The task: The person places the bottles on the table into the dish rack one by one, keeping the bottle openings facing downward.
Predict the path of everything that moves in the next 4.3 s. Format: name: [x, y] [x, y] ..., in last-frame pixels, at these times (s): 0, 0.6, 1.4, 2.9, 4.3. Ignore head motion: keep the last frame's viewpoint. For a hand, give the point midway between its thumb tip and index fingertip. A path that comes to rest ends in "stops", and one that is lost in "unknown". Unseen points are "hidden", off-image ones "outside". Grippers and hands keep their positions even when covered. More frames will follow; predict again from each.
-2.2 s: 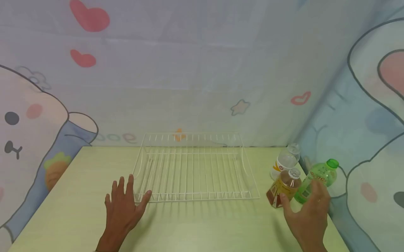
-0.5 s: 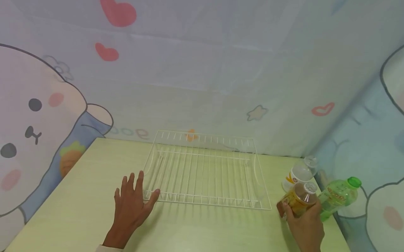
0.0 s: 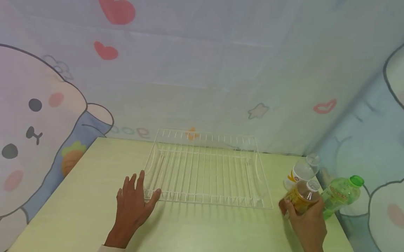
iced tea bottle with red and yellow label: [299, 198] [302, 191] [297, 183] [285, 165] [272, 160]
right hand: [295, 194] [297, 186] [292, 176] [280, 161] [267, 154]

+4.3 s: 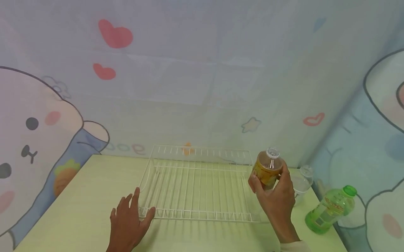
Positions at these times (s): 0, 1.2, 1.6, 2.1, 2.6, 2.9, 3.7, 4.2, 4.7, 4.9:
iced tea bottle with red and yellow label: [266, 171] [250, 173] [249, 174] [244, 175] [242, 173] [241, 173] [238, 173] [236, 174] stops
left hand: [148, 193] [148, 194] [148, 194] [148, 193] [149, 194] [148, 193] [153, 190] [174, 189] [196, 189] [199, 185]
right hand: [261, 165] [245, 167] [243, 168] [240, 169] [238, 169] [236, 169] [235, 170] [232, 171] [230, 174] [229, 172]

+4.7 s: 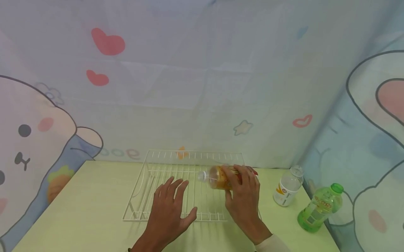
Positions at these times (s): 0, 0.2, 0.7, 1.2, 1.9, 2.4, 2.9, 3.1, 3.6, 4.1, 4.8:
iced tea bottle with red and yellow label: [228, 177] [228, 176] [229, 178] [227, 178] [226, 182] [223, 181] [219, 180] [219, 180] [220, 179] [221, 178] [224, 178]
left hand: [190, 191] [193, 187] [202, 184] [210, 182] [213, 181] [211, 184] [208, 182] [208, 182] [207, 181] [207, 181] [210, 183]
right hand: [223, 176] [223, 174] [224, 175] [222, 175] [220, 181] [218, 180] [218, 180] [219, 180] [227, 176] [235, 171] [242, 170]

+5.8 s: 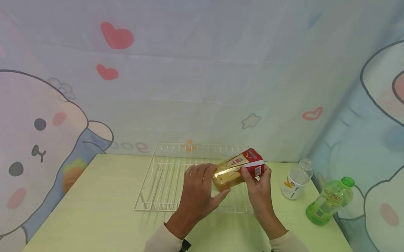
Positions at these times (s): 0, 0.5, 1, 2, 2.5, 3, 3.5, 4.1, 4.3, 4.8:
iced tea bottle with red and yellow label: [234, 171] [233, 170] [233, 169] [231, 168] [232, 168] [233, 167] [233, 164] [231, 162] stops
left hand: [220, 176] [218, 177] [217, 177] [205, 177] [187, 176] [174, 174] [168, 175] [164, 180] [162, 182] [154, 188]
right hand: [245, 162] [243, 161] [242, 161] [243, 159] [243, 159] [245, 160] [243, 158] [242, 155] stops

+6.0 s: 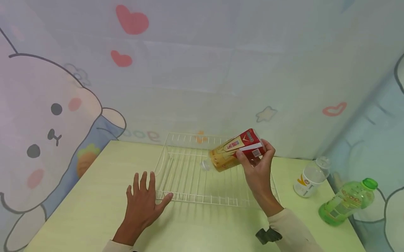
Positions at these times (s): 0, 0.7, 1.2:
iced tea bottle with red and yellow label: [233, 151] [228, 149] [221, 145]
right hand: [245, 145] [238, 141] [230, 136]

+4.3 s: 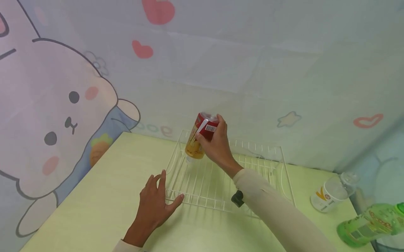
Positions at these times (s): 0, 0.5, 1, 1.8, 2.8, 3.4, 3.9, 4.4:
iced tea bottle with red and yellow label: [200, 137] [197, 138] [193, 143] [192, 146] stops
right hand: [206, 124] [203, 125] [197, 128] [196, 131] [193, 132] stops

